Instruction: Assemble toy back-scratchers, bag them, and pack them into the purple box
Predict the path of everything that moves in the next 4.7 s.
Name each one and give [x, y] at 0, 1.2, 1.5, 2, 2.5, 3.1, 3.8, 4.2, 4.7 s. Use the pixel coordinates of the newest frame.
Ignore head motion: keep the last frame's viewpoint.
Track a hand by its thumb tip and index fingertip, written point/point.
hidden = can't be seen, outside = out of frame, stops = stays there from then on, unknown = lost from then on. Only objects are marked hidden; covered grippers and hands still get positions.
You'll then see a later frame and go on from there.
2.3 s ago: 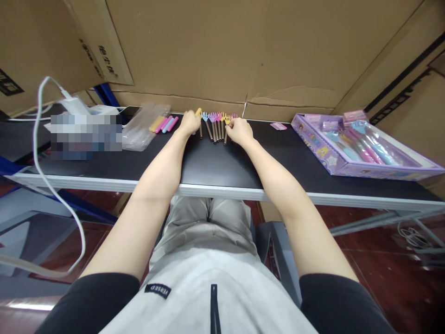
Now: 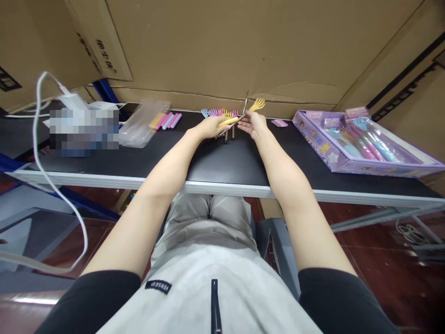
yellow-claw telescopic back-scratcher: [243, 116] [254, 113] [253, 112] [246, 111] [245, 110] [232, 115] [217, 117] [198, 120] [197, 123]
yellow handle sleeve: [229, 122] [225, 121] [224, 122] [228, 119] [228, 118] [218, 122] hidden hidden [195, 134]
left hand: [228, 127]/[224, 130] [225, 125]/[222, 131] [225, 125]/[218, 131] [228, 122]/[226, 129] [228, 120]/[224, 127] [219, 125]/[219, 129] [210, 125]/[211, 125] [198, 130]/[196, 122] [192, 121]/[184, 118]
right hand: [243, 109]/[243, 113] [268, 97]/[263, 106] [268, 97]/[262, 106] [244, 103]/[240, 111] [239, 102]/[236, 111] [224, 115]/[227, 117] [238, 116]/[240, 116] [238, 118]/[239, 117] [248, 128]/[245, 124]

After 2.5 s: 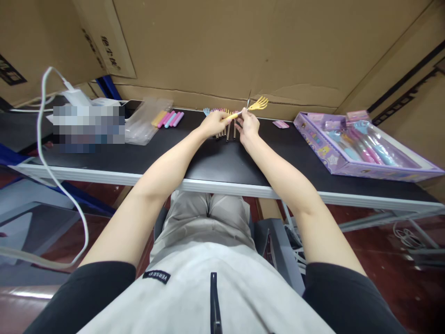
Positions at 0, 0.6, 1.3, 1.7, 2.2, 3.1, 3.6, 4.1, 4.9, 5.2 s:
yellow-claw telescopic back-scratcher: [247, 110] [235, 114] [219, 116] [201, 118] [200, 121] [200, 121] [199, 121] [219, 101] [262, 118] [263, 119]
yellow handle sleeve: [230, 118] [220, 122] hidden hidden [196, 133] [196, 133] [194, 133] [209, 113] [244, 127] [245, 129]
left hand: [230, 120]/[226, 126] [221, 125]/[220, 129] [212, 124]/[213, 125] [200, 129]/[198, 121] [194, 120]/[186, 117] [203, 125]/[195, 127] [197, 129]/[194, 127] [210, 116]/[207, 117] [239, 132]/[242, 127] [226, 129]/[226, 124]
right hand: [241, 102]/[238, 111] [227, 114]/[229, 116] [240, 116]/[242, 116] [240, 117]/[241, 117] [249, 128]/[246, 124] [250, 129]/[251, 124] [250, 130]/[251, 125] [237, 114]/[236, 114] [267, 95]/[257, 108] [267, 98]/[258, 110]

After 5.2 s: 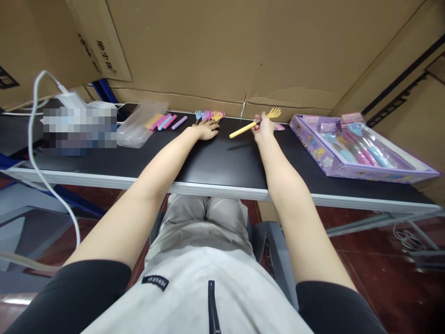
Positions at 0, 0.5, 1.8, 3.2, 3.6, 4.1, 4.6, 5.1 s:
yellow-claw telescopic back-scratcher: [258, 122] [248, 121] [235, 118] [238, 113] [235, 114] [237, 111] [240, 113] [226, 123]
yellow handle sleeve: [240, 132] [231, 133] [189, 116] [210, 115] [215, 117] [187, 109] [226, 126] [221, 140]
bunch of colorful back-scratchers without handles: [209, 121] [193, 119] [186, 122] stops
left hand: [221, 132]/[222, 127] [210, 123]/[209, 123] [194, 114]/[191, 117] [206, 115]/[209, 118] [214, 119]/[215, 121] [184, 110]/[186, 112] [226, 131]/[223, 135] [223, 131]/[220, 137]
right hand: [262, 101]/[253, 113] [252, 104]/[244, 114] [276, 106]/[277, 118] [257, 99]/[250, 112] [239, 98]/[236, 114] [285, 108]/[281, 114] [241, 94]/[238, 109] [220, 124]/[222, 130]

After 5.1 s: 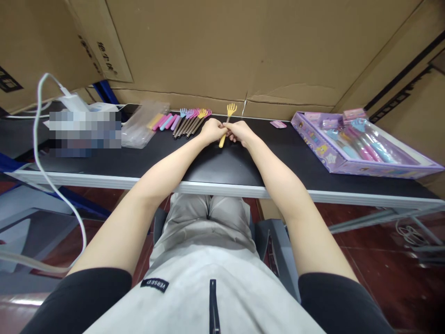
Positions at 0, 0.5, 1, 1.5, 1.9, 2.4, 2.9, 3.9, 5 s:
yellow handle sleeve: [223, 139] [225, 142] hidden hidden hidden hidden [234, 133] stops
left hand: [226, 130]/[223, 136] [226, 134]/[226, 136] [211, 128]/[209, 128] [215, 135]/[214, 133] stops
right hand: [222, 123]/[225, 129] [227, 133]/[224, 133] [219, 137]/[221, 131] [224, 134]/[229, 125] [224, 132]/[228, 126] [224, 132]/[228, 126] [241, 132]/[242, 127] stops

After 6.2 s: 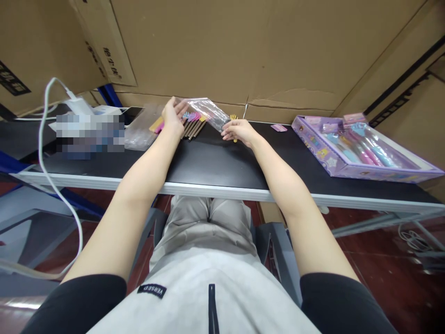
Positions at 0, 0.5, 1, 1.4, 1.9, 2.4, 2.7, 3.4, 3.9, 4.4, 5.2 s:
yellow-claw telescopic back-scratcher: [234, 125] [234, 125] [234, 125] [234, 125] [234, 125] [234, 127] [231, 126] [234, 122] [233, 130] [223, 130] [209, 132]
yellow handle sleeve: [235, 137] [235, 137] [235, 137] [235, 137] [235, 136] [235, 135] [240, 132] [252, 123] [250, 128] [239, 129] [226, 134]
clear plastic bag: [204, 111] [197, 115] [197, 117] [198, 120] [194, 126] [189, 127] [189, 127] [186, 125] [187, 125] [191, 128] [193, 128]
left hand: [178, 87]/[181, 99] [180, 95]/[179, 102] [161, 102]/[170, 105] [221, 134]/[219, 107] [212, 129]/[217, 127] [198, 132]/[204, 129] [198, 130]/[202, 129] [195, 128]/[200, 126] [196, 127]/[201, 126] [202, 131]/[206, 128] [201, 131]/[206, 130]
right hand: [223, 134]/[223, 129] [222, 130]/[226, 130] [228, 127]/[229, 126] [224, 125]/[226, 125] [218, 128]/[227, 132] [234, 133]/[237, 133] [240, 137]/[242, 132] [247, 127]/[253, 126] [248, 131]/[252, 130] [238, 133]/[243, 131] [227, 138]/[233, 134]

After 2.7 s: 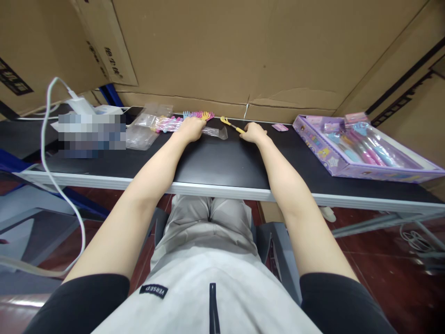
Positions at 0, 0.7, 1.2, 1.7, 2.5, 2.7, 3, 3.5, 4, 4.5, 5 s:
yellow-claw telescopic back-scratcher: [232, 125] [235, 121] [234, 129] [224, 129] [210, 131] [204, 128] [194, 128] [193, 128] [197, 128] [213, 129] [223, 133]
yellow handle sleeve: [241, 131] [253, 123] [251, 127] [240, 129] [227, 133] [221, 129] [216, 130] [217, 131] [220, 135] [223, 145] [220, 141]
clear plastic bag: [190, 126] [187, 124] [188, 125] [192, 127] [194, 127] [194, 127] [196, 127] [197, 128] [202, 131] [214, 132] [223, 137]
left hand: [199, 129]/[203, 129] [196, 128]/[201, 125] [197, 127]/[201, 125] [203, 131]/[207, 128] [202, 130]/[207, 129] [204, 130]/[208, 129] [207, 130]/[211, 129] [207, 129]/[211, 129] [213, 129]/[216, 133] [223, 132]/[224, 133] [220, 139]/[226, 129]
right hand: [241, 136]/[243, 132] [248, 127]/[254, 125] [249, 130]/[253, 129] [239, 133]/[244, 130] [228, 138]/[234, 133] [225, 134]/[228, 131] [220, 136]/[225, 129] [216, 135]/[226, 129] [224, 128]/[230, 125] [214, 146]/[227, 144] [218, 142]/[222, 143]

